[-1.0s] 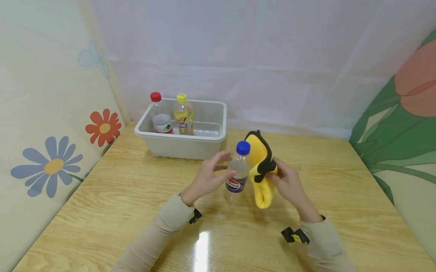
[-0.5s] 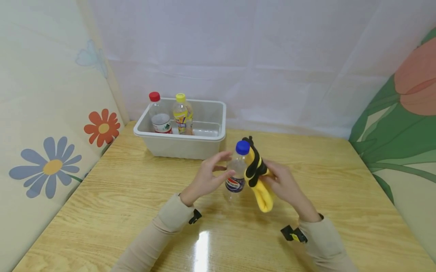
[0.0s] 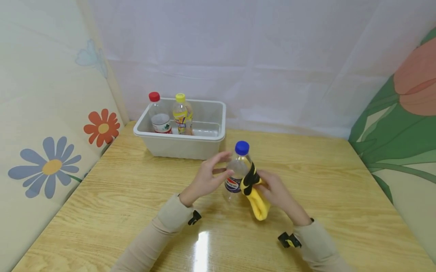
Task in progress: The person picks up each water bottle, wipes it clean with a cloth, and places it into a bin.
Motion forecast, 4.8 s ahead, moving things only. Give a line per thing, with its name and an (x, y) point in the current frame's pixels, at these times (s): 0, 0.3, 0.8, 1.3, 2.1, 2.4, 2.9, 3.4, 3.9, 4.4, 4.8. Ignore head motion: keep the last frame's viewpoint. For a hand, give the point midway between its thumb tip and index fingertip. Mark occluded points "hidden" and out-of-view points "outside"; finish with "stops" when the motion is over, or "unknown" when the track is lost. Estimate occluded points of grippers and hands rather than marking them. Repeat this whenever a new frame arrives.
clear Pepsi bottle with blue cap: (237, 171) (237, 171) (237, 171) (238, 170) (237, 171) (237, 171) (238, 172) (235, 169) (227, 162) (222, 150) (215, 142)
yellow cloth with black trim: (254, 192) (254, 198) (259, 187) (261, 170) (257, 175) (256, 182) (256, 195) (271, 198) (268, 202) stops
left hand: (236, 164) (235, 163) (238, 163) (235, 162) (238, 165) (238, 166) (239, 166) (236, 164) (227, 157) (221, 145) (213, 137)
right hand: (255, 182) (254, 186) (262, 178) (271, 168) (262, 170) (259, 174) (257, 181) (272, 189) (264, 203) (261, 177) (247, 151)

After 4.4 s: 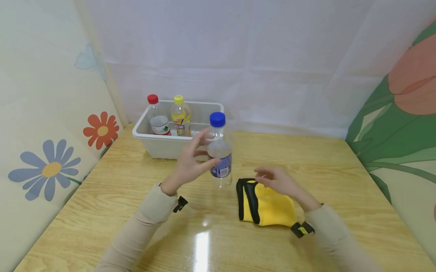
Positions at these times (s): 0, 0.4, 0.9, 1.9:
clear Pepsi bottle with blue cap: (219, 150) (212, 142) (202, 130) (193, 93)
left hand: (218, 145) (211, 137) (200, 124) (190, 83)
right hand: (259, 176) (245, 152) (232, 141) (222, 137)

